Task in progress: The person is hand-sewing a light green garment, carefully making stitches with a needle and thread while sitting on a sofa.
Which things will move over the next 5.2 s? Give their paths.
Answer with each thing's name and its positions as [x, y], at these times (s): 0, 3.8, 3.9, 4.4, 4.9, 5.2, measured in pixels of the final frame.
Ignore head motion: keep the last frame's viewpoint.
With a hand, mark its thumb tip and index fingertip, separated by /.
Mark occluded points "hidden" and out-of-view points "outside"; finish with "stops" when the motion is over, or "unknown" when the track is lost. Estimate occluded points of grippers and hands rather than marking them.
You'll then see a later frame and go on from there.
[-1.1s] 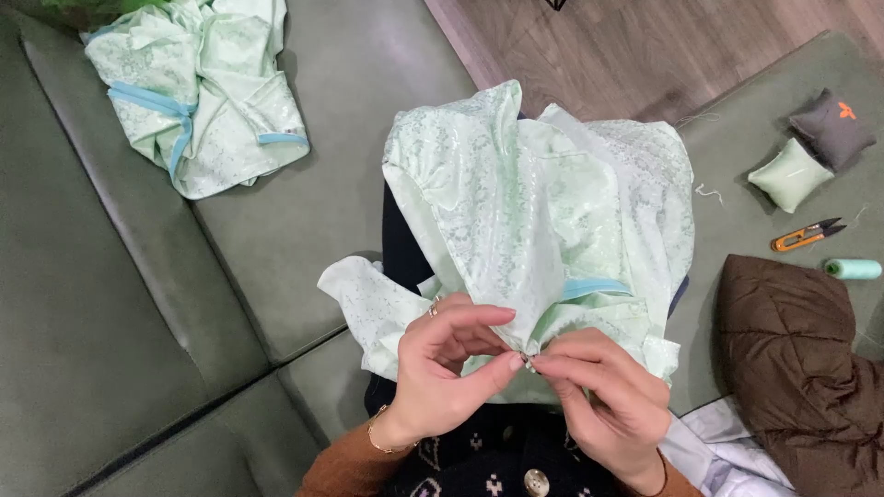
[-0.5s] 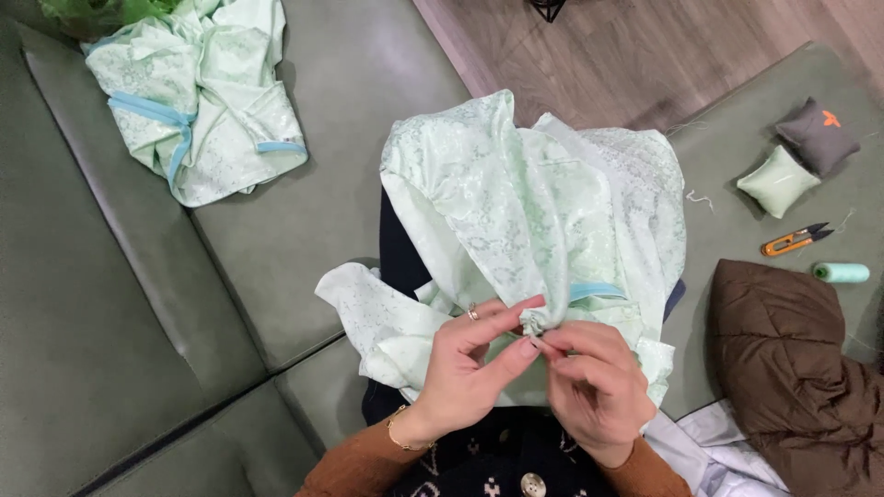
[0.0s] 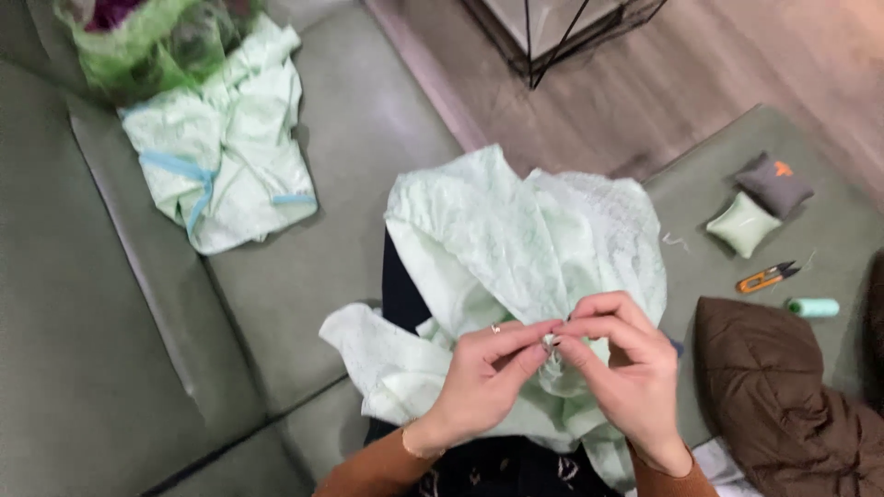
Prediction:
light green patterned garment: [511, 283] [574, 297] [564, 284] [546, 273] [543, 304] [555, 301]
sewing needle with thread: [555, 335] hidden hidden [846, 456] outside [731, 487]
left hand: [545, 348]/[559, 324] [475, 106]/[476, 95] [459, 72]/[458, 62] [344, 86]/[348, 89] [592, 389]/[611, 364] [597, 402]/[589, 362]

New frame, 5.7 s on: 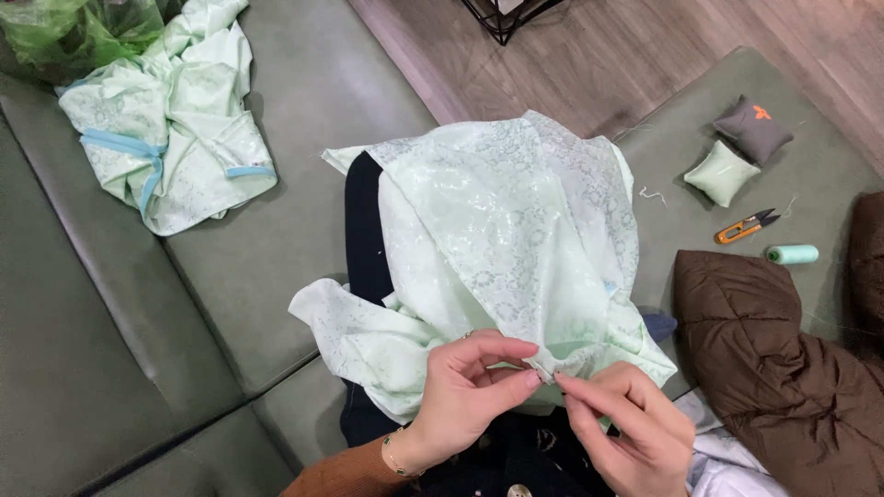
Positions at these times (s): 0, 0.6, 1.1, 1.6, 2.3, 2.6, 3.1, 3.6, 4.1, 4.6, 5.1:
sewing needle with thread: [551, 376] [543, 377] [541, 384] [537, 390] [538, 392] [530, 376] [526, 376] [523, 380] stops
left hand: [538, 380]/[534, 352] [535, 382]/[531, 349] [535, 387]/[531, 349] [531, 389]/[525, 352] [532, 395]/[519, 350] [518, 378]/[517, 345] [517, 378]/[516, 341] stops
right hand: [568, 387]/[565, 374] [560, 395]/[558, 379] [565, 397]/[555, 383] [544, 403]/[548, 387] [544, 396]/[553, 393] [550, 389]/[546, 381] [558, 397]/[542, 380] [546, 395]/[538, 381] [557, 400]/[539, 384] [548, 402]/[536, 386] [549, 396]/[534, 385]

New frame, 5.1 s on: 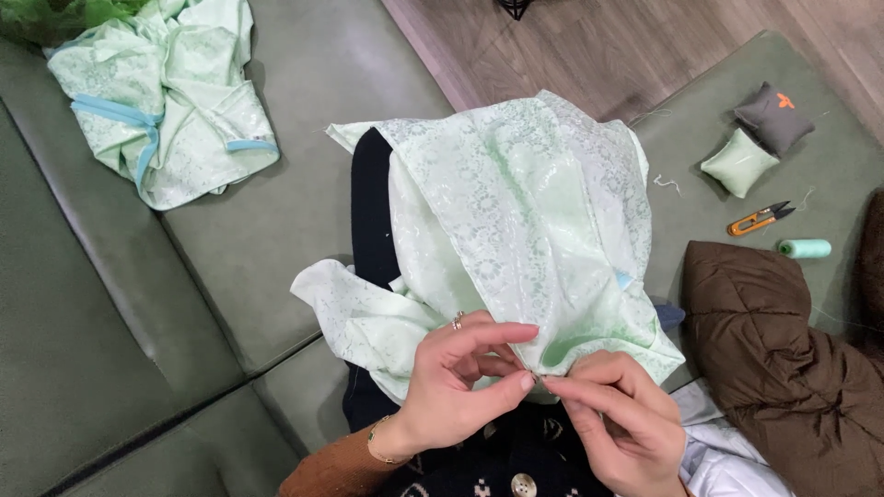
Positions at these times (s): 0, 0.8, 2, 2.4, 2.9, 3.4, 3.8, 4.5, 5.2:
sewing needle with thread: [539, 377] [540, 382] [527, 364] [530, 365] [532, 372] [529, 373] [526, 364] [527, 371] [529, 376]
left hand: [533, 377]/[532, 333] [536, 384]/[532, 332] [521, 363]/[516, 328] [522, 365]/[516, 326] [524, 372]/[520, 325] [524, 373]/[516, 330] [516, 363]/[511, 334] [518, 371]/[513, 337] [521, 377]/[513, 337]
right hand: [567, 390]/[551, 378] [559, 390]/[551, 384] [551, 383]/[542, 367] [556, 384]/[547, 369] [565, 383]/[549, 372] [548, 384]/[544, 373] [555, 381]/[547, 371] [552, 385]/[542, 373] [546, 387]/[544, 377]

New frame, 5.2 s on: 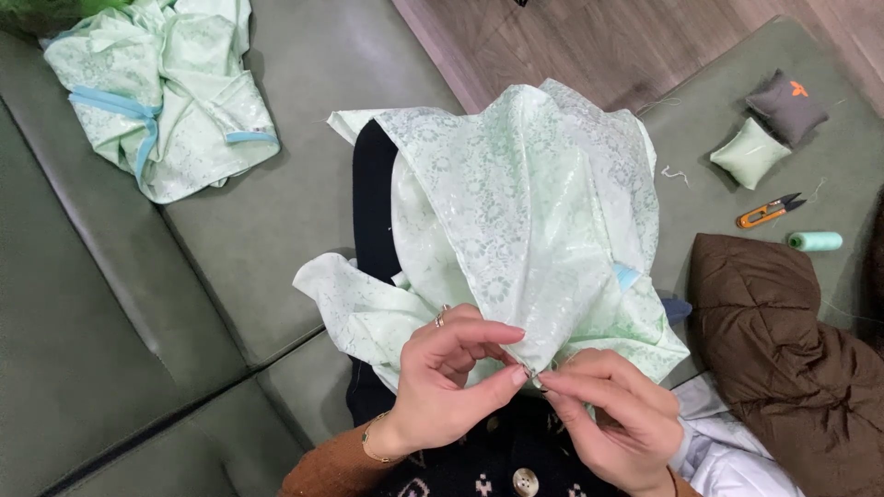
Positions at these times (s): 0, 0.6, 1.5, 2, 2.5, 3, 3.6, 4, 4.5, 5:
sewing needle with thread: [532, 373] [529, 362] [521, 364] [524, 371] [525, 372] [525, 377] [526, 379] [521, 353] stops
left hand: [524, 374]/[516, 334] [521, 369]/[511, 335] [514, 365]/[506, 330] [514, 371]/[506, 337] [517, 373]/[510, 338] [518, 375]/[511, 331] [519, 376]/[514, 329] [518, 366]/[507, 328] [510, 353]/[504, 315] [513, 355]/[505, 319]
right hand: [550, 384]/[548, 374] [552, 375]/[545, 365] [549, 379]/[538, 369] [549, 381]/[542, 372] [549, 382]/[541, 374] [542, 381]/[539, 374] [546, 375]/[540, 376] [545, 368]/[532, 353] stops

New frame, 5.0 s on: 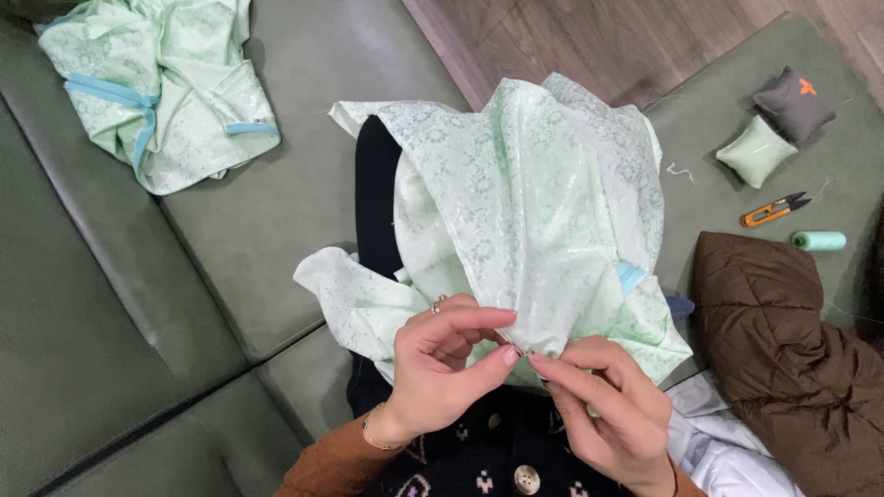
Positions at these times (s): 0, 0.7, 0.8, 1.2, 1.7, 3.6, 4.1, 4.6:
light green patterned garment: [521, 231] [522, 229] [522, 228] [521, 228] [518, 231] [520, 262] stops
left hand: [517, 353]/[510, 317] [517, 357]/[513, 318] [516, 357]/[511, 320] [515, 358]/[509, 324] [526, 349]/[532, 308] [433, 321]/[471, 320] [427, 307]/[408, 320] [440, 265]/[462, 254]
right hand: [553, 371]/[541, 356] [554, 368]/[539, 357] [549, 370]/[537, 358] [542, 367]/[539, 359] [546, 353]/[545, 344] unknown

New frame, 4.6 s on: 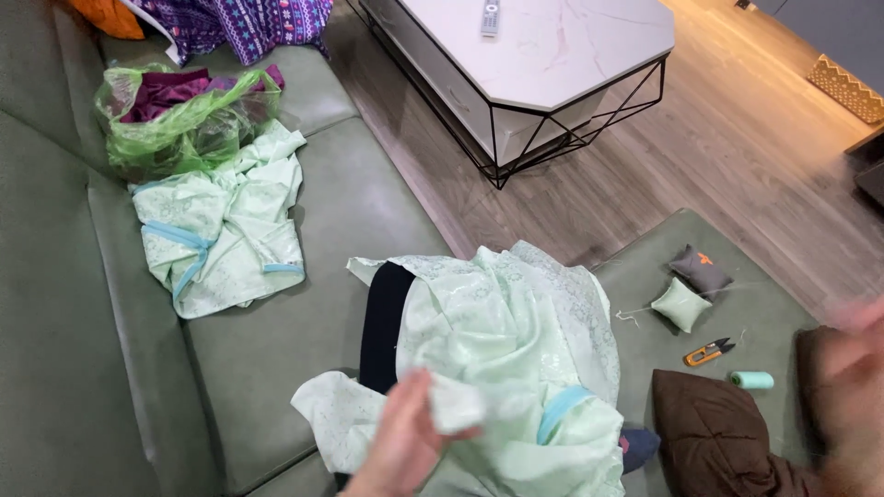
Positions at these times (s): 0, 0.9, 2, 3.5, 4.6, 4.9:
light green patterned garment: [497, 373] [506, 376] [498, 371] [495, 345] stops
left hand: [430, 377]/[449, 369] [521, 375]/[530, 375] [528, 421]/[528, 402] [519, 449]/[518, 414] [510, 440]/[507, 410] [512, 445]/[509, 413]

